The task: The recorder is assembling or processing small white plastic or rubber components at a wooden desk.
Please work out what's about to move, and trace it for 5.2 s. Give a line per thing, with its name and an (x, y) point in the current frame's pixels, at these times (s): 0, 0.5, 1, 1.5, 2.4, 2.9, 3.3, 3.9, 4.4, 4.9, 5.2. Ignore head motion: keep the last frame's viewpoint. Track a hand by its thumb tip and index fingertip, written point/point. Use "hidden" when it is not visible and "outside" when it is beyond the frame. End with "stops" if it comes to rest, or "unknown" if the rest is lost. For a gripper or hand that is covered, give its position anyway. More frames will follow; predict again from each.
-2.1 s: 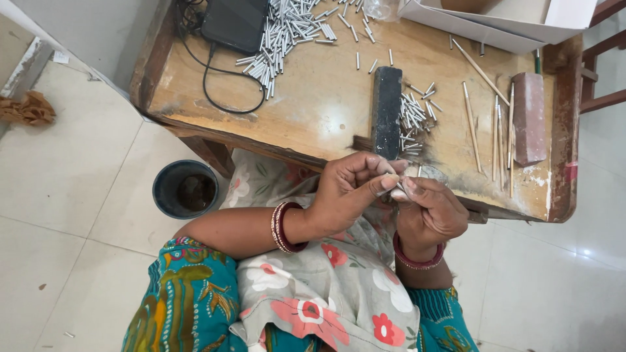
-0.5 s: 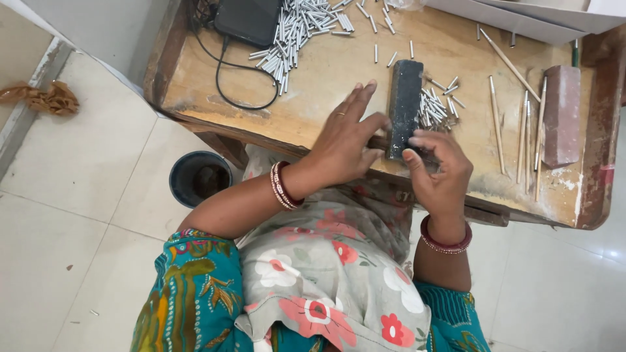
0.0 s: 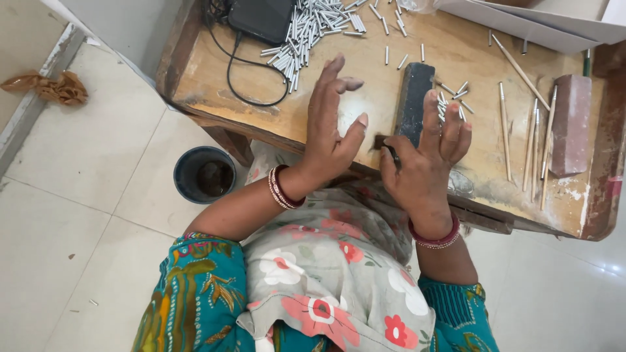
small silver-white tube: hidden hidden hidden hidden hidden hidden (435, 164) (435, 191) (433, 192) (428, 192) (424, 192)
left hand: (362, 118)/(355, 89) (383, 146)/(378, 136) (414, 163)/(401, 164) (392, 141)/(384, 148) (339, 22)/(341, 16) (370, 53)/(382, 45) (424, 155)/(427, 155) (420, 181)/(426, 180) (420, 186)/(422, 185) (417, 187)/(422, 187) (411, 187)/(411, 187)
right hand: (383, 150)/(389, 146) (392, 141)/(399, 136) (412, 173)/(427, 170) (434, 177)/(439, 173) (454, 180)/(456, 175) (453, 183)/(456, 176) (456, 182)/(453, 175) (435, 192)/(449, 198) (425, 199)/(455, 196) (431, 185)/(439, 189) (423, 191)/(434, 194)

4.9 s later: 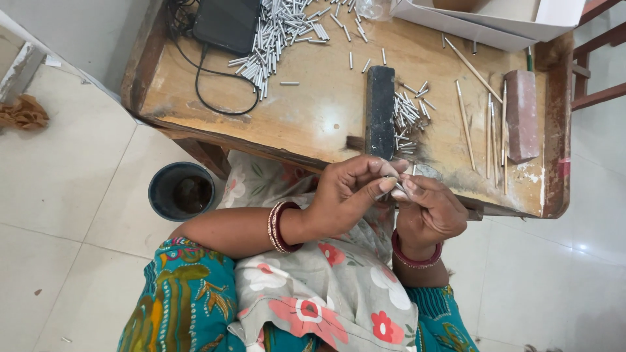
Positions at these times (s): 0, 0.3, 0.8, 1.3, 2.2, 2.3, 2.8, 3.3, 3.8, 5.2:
small silver-white tube: (290, 83) (290, 83) (290, 83) (290, 83) (290, 83) (290, 83) (290, 83) (290, 83) hidden (390, 183)
left hand: (388, 182)/(392, 182) (383, 183)/(383, 183) (355, 157)/(354, 131) (352, 130)/(343, 93) (371, 156)/(364, 139) (385, 162)/(376, 165) (357, 147)/(360, 151) (378, 173)/(372, 176) (299, 80)/(304, 69) (379, 179)/(383, 177)
right hand: (401, 180)/(409, 183) (395, 187)/(405, 188) (390, 152)/(403, 139) (361, 154)/(362, 144) (395, 165)/(405, 160) (394, 168)/(404, 164) (426, 169)/(427, 170) (383, 173)/(389, 170) (424, 172)/(427, 167) (404, 182)/(409, 184)

